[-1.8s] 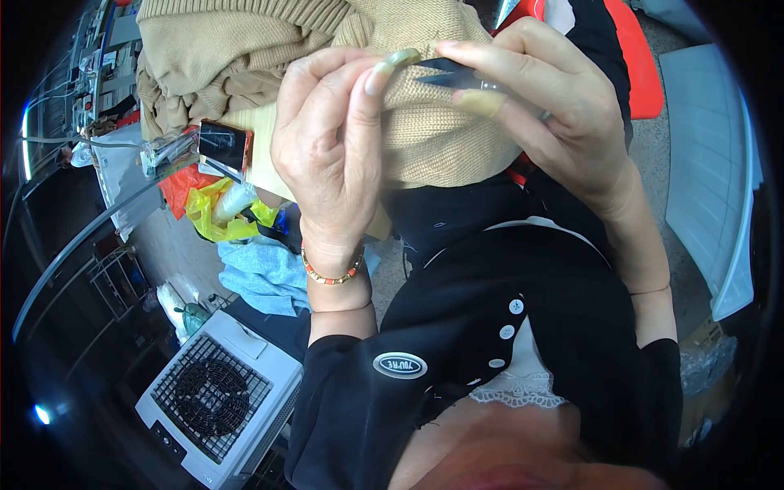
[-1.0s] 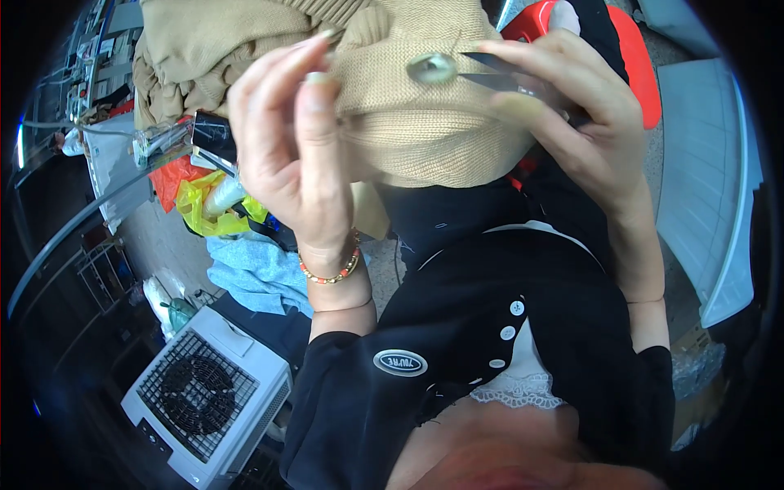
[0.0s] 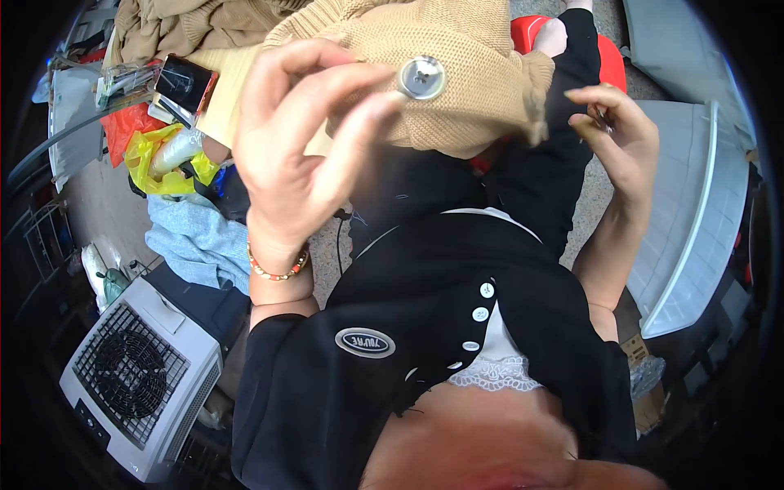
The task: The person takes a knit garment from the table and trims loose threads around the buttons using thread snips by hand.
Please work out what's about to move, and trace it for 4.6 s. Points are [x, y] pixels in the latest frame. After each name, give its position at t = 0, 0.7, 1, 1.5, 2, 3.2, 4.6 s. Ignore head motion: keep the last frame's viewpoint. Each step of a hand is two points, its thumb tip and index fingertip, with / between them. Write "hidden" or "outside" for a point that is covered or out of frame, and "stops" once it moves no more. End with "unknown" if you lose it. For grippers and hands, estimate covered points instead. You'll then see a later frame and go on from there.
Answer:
tan knit cardigan: [435, 86] [421, 75] [417, 74] [419, 77] [421, 65] [420, 71] [400, 80]
black thread snips: [600, 118] [503, 96] [494, 75] [494, 52] [480, 76] [504, 118] [450, 120]
left hand: [381, 97]/[376, 67] [396, 94]/[393, 78] [390, 93]/[388, 78] [400, 74]/[400, 58] [392, 67]/[379, 49] [391, 127]/[394, 92] unknown
right hand: [572, 123]/[575, 98] [459, 108]/[447, 51] [469, 93]/[455, 46] [449, 75]/[447, 13] [483, 93]/[479, 38] [483, 141]/[475, 82] [482, 135]/[443, 90]

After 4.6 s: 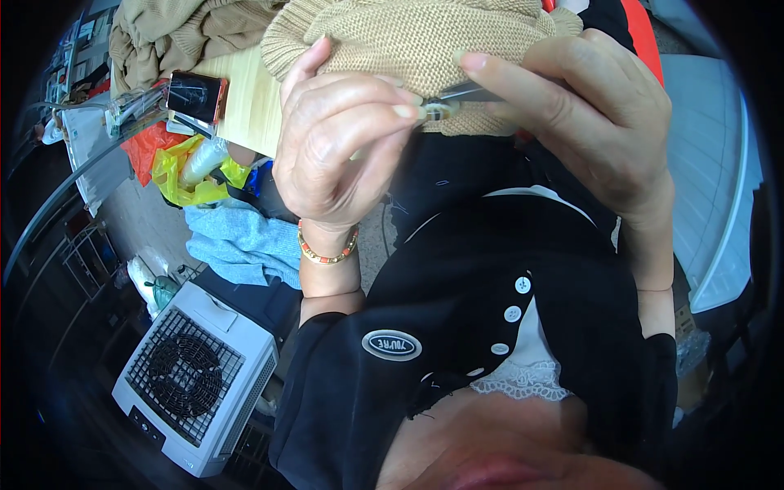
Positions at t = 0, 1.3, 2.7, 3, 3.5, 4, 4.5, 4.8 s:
tan knit cardigan: [416, 55] [405, 39] [440, 42] [425, 44] stops
black thread snips: [484, 94] [539, 68] [584, 105] [491, 34] [468, 27] [460, 16] stops
right hand: [524, 108]/[469, 60] [525, 91]/[505, 25] [543, 168]/[529, 66] [500, 76]/outside [488, 62]/outside [486, 53]/outside [478, 48]/outside [481, 45]/outside

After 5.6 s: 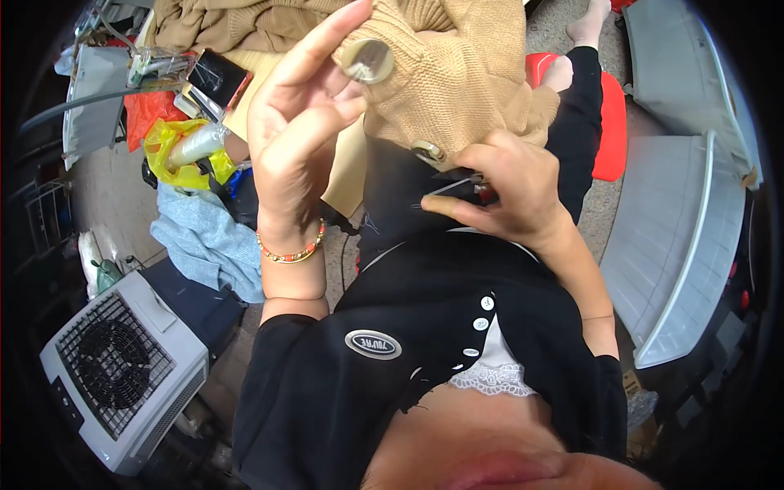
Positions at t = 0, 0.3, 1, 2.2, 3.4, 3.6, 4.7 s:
tan knit cardigan: [453, 86] [465, 82] [486, 99] [418, 83] [460, 87] [463, 83] [472, 94]
black thread snips: [475, 186] [476, 178] [519, 187] [436, 52] [516, 88] [530, 89] [560, 87]
left hand: [339, 97]/[337, 17] [356, 81]/[389, 26] [389, 72]/[426, 50] [375, 43]/[389, 42] [432, 18]/[422, 13] [447, 23]/[427, 14] [307, 62]/[337, 53]
right hand: [440, 196]/[465, 150] [466, 183]/[483, 142] [503, 189]/[508, 158] [474, 70]/[437, 28] [508, 102]/[509, 65] [520, 105]/[526, 66] [533, 92]/[544, 44]

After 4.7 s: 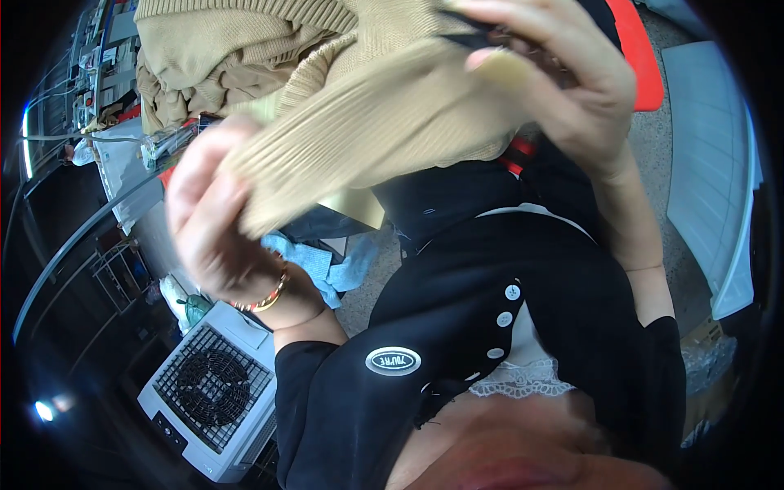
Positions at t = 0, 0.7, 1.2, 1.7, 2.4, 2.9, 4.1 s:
tan knit cardigan: [392, 110] [411, 108] [447, 108] [437, 113] [439, 114] [416, 126] [456, 76]
black thread snips: [508, 43] [529, 47] [547, 71] [522, 89] [502, 81] [540, 79] [648, 43]
left hand: [225, 169]/[258, 129] [291, 117]/[284, 100] [438, 70]/[419, 46] [436, 56]/[421, 25] [436, 61]/[421, 19] [257, 176]/[256, 142] [444, 151]/[474, 83]
right hand: [476, 66]/outside [508, 62]/[502, 14] [532, 85]/[534, 34] [510, 102]/[515, 49] [510, 98]/[515, 55] [528, 93]/[528, 48] [648, 56]/[650, 27]

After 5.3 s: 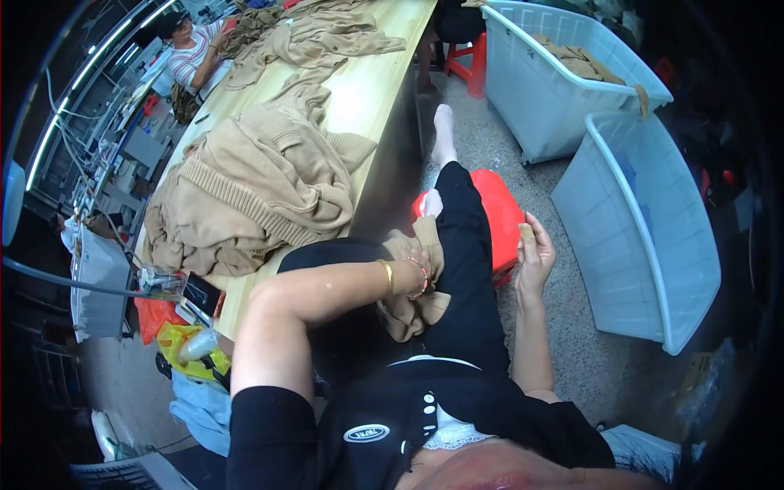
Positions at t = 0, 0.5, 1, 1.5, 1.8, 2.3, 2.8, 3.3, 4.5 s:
tan knit cardigan: [413, 294] [394, 177] [264, 82] [264, 82] [264, 82] [264, 82] [264, 82] [264, 82] hidden
tan knit cardigan: [257, 171] [257, 171] [257, 171] [257, 171] [257, 171] [257, 171] [277, 165] [252, 156] [286, 277]
left hand: [416, 297]/[426, 274] [374, 111]/[376, 101] [222, 79]/[224, 56] [206, 153]/[193, 151] [216, 151]/[192, 150] [215, 157]/[193, 159] [208, 154]/[196, 152] [135, 124]/[142, 115] [232, 347]/[227, 356]
right hand: [525, 225]/[526, 212] [555, 239]/[559, 228] [544, 245]/[547, 235] [526, 232]/[527, 221] [526, 232]/[528, 220] [520, 235]/[522, 223] [518, 235]/[521, 221] [533, 237]/[537, 224] [468, 241]/[464, 225]

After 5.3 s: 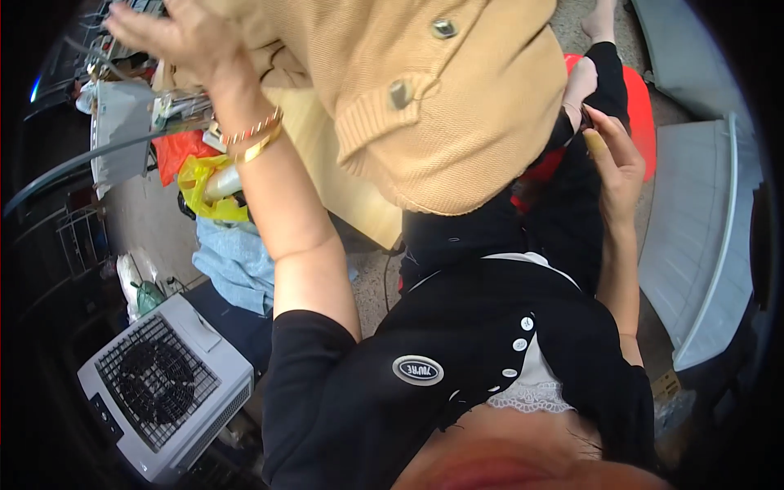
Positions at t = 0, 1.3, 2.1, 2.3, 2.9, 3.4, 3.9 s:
black thread snips: [588, 120] [550, 68] [430, 58] [378, 63] [416, 59] [415, 60] [406, 64]
tan knit cardigan: [441, 98] [478, 133] [474, 128] stops
left hand: outside/[123, 10] [394, 95]/[403, 77] [388, 90]/[390, 80] [384, 89]/[387, 79] [371, 79]/[370, 67] [374, 70]/[373, 60] [370, 70]/[369, 59]
right hand: [586, 135]/[585, 109] [552, 88]/[547, 49] [409, 55]/[388, 29] [397, 72]/[369, 47] [423, 70]/[405, 55] [416, 75]/[400, 60] [401, 72]/[382, 55]

